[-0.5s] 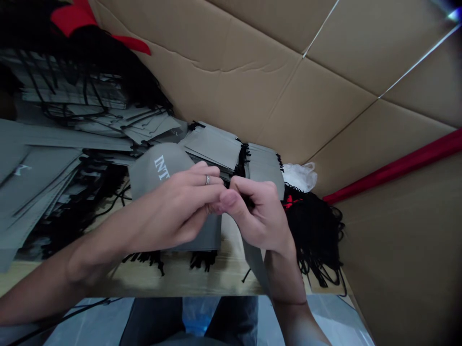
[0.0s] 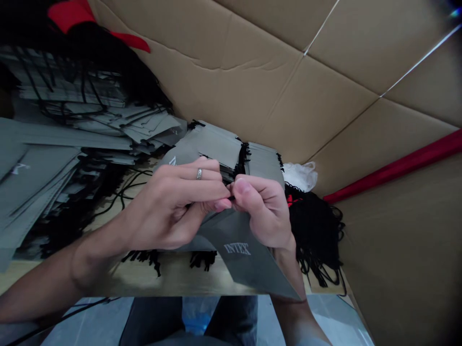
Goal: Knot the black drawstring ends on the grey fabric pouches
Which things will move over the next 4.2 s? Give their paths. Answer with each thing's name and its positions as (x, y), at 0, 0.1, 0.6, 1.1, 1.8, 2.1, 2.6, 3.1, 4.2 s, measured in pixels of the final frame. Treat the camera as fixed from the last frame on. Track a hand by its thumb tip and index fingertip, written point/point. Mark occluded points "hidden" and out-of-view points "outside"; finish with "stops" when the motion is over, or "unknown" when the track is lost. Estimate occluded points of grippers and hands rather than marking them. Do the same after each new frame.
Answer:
grey fabric drawstring pouch: (180, 161) (180, 161) (166, 167) (151, 202) (211, 214) (196, 240) (205, 226) (197, 240) (197, 216)
grey fabric drawstring pouch: (249, 252) (247, 259) (246, 242) (266, 244) (266, 239) (255, 229) (255, 228) (253, 230) (251, 232)
left hand: (225, 197)/(214, 220) (224, 195)/(217, 217) (226, 197)/(213, 220) (131, 80)/(119, 142) (221, 190)/(225, 175) (227, 182)/(238, 180) (222, 179)/(226, 189) (226, 190)/(229, 183) (178, 200)/(169, 203)
right hand: (233, 181)/(247, 213) (238, 180)/(249, 213) (243, 183)/(252, 213) (216, 199)/(223, 172) (230, 185)/(231, 186) (243, 178)/(234, 173) (239, 180)/(238, 184) (243, 174)/(245, 179) (223, 186)/(223, 188)

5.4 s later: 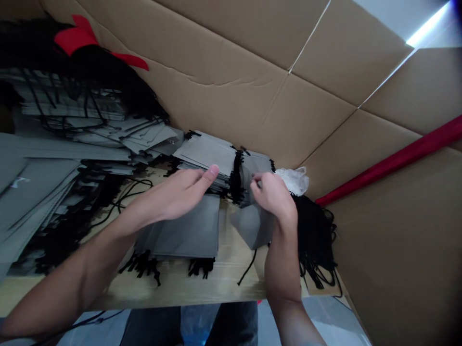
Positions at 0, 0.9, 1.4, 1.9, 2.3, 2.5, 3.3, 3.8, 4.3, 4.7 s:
grey fabric drawstring pouch: (254, 223) (260, 245) (262, 233) (262, 247) hidden hidden hidden hidden (252, 214) (257, 228)
grey fabric drawstring pouch: hidden (217, 199) (225, 237) (230, 228) (224, 237) (228, 241) (232, 240) (227, 240) (226, 224) (225, 241)
right hand: (251, 186)/(250, 194) (233, 192)/(232, 191) (239, 187)/(241, 189) (242, 188)/(239, 189) (239, 194)/(235, 196) (236, 196)/(231, 199) (237, 196)/(234, 198) (236, 198)/(237, 196) (248, 188)/(252, 182) (240, 190)/(245, 180)

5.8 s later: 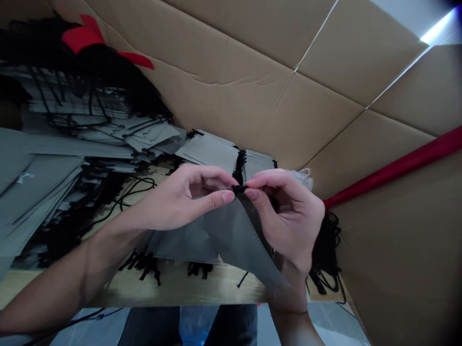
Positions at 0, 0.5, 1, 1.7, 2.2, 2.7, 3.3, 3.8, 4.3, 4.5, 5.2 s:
grey fabric drawstring pouch: (260, 231) (258, 248) (251, 252) (259, 255) (254, 242) (249, 226) (255, 254) (260, 258) (257, 250) (256, 248) (249, 236)
grey fabric drawstring pouch: (235, 235) (211, 247) (179, 279) (213, 250) (213, 268) (227, 248) (228, 245) (238, 260) (241, 265) (254, 278) (215, 262)
left hand: (240, 200)/(243, 192) (233, 201)/(234, 212) (228, 206)/(223, 217) (230, 212)/(228, 219) (229, 204)/(225, 210) (236, 194)/(235, 191) (219, 205)/(224, 208) (226, 204)/(226, 204) (222, 199)/(225, 203) (224, 200)/(221, 202) (241, 200)/(233, 207)
right hand: (246, 188)/(246, 190) (232, 206)/(234, 202) (225, 218)/(232, 205) (233, 217)/(238, 215) (221, 210)/(236, 192) (233, 194)/(246, 191) (236, 201)/(232, 205) (238, 202)/(236, 204) (238, 200)/(235, 202) (236, 202)/(233, 201) (246, 190)/(251, 182)

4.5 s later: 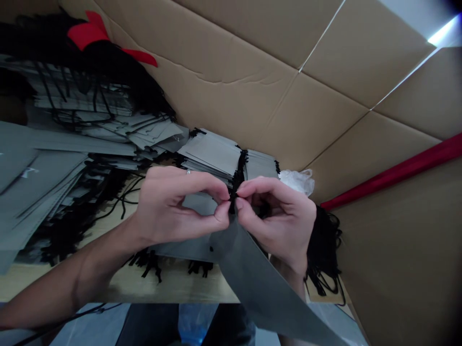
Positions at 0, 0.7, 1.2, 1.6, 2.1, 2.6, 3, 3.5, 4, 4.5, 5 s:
grey fabric drawstring pouch: (258, 247) (252, 234) (275, 256) (267, 253) (261, 244) (250, 242) (258, 245) (246, 241) (240, 236) (239, 229) (234, 237)
grey fabric drawstring pouch: (256, 277) (217, 259) (214, 243) (204, 256) (178, 277) (193, 258) (188, 263) (191, 254) (197, 264) (205, 252) (185, 257)
left hand: (227, 199)/(225, 200) (244, 199)/(235, 206) (238, 206)/(237, 213) (233, 201)/(220, 218) (232, 201)/(226, 215) (220, 194)/(205, 215) (226, 198)/(220, 217) (224, 192)/(217, 212) (249, 210)/(246, 202) (231, 195)/(233, 201) (232, 186)/(228, 190)
right hand: (238, 201)/(237, 200) (249, 189)/(255, 180) (232, 216)/(241, 210) (233, 211)/(240, 210) (229, 208)/(235, 204) (224, 209)/(230, 201) (237, 195)/(238, 197) (241, 192)/(240, 197) (307, 237)/(267, 187) (237, 195)/(238, 190) (249, 192)/(251, 187)

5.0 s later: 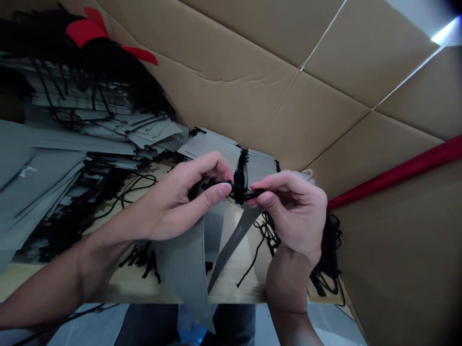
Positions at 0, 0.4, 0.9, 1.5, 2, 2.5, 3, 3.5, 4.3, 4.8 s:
grey fabric drawstring pouch: (235, 238) (234, 236) (234, 236) (259, 263) (262, 250) (264, 228) (284, 251) (245, 244) (245, 252) (249, 241)
grey fabric drawstring pouch: (184, 259) (187, 258) (186, 259) (173, 244) (221, 212) (233, 195) (210, 224) (198, 253) (194, 265) (196, 237)
left hand: (232, 187)/(228, 191) (239, 194)/(234, 188) (238, 193)/(237, 190) (220, 189)/(215, 190) (234, 197)/(227, 192) unknown
right hand: (250, 193)/(252, 187) (244, 196)/(248, 182) (244, 195)/(244, 185) (212, 226)/(218, 180) (231, 200)/(241, 194) (273, 171)/(276, 173) (262, 211)/(263, 206) (226, 196)/(234, 197) (237, 195)/(241, 202) (229, 197)/(237, 191)

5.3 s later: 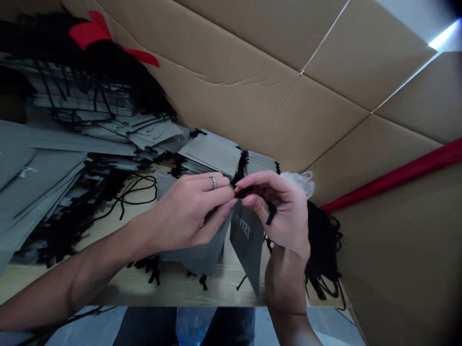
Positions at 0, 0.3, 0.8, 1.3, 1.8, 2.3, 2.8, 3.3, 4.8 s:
grey fabric drawstring pouch: (248, 240) (247, 233) (260, 241) (255, 229) (260, 231) (264, 234) (256, 221) (258, 246) (252, 254)
grey fabric drawstring pouch: (199, 245) (190, 238) (201, 194) (210, 199) (212, 237) (221, 239) (236, 247) (231, 250) (209, 271)
left hand: (232, 199)/(223, 218) (234, 200)/(226, 218) (172, 114)/(178, 141) (198, 146)/(194, 130) (235, 193)/(243, 192) (235, 197)/(240, 206) (236, 191)/(239, 189) (231, 199)/(237, 205) (227, 210)/(227, 214)
right hand: (234, 194)/(237, 191) (243, 181)/(246, 193) (249, 193)/(241, 181) (247, 179)/(249, 182) (247, 190)/(248, 190) (246, 193)/(246, 194) (247, 190)/(258, 186) (244, 204)/(241, 204) (235, 211)/(237, 208)

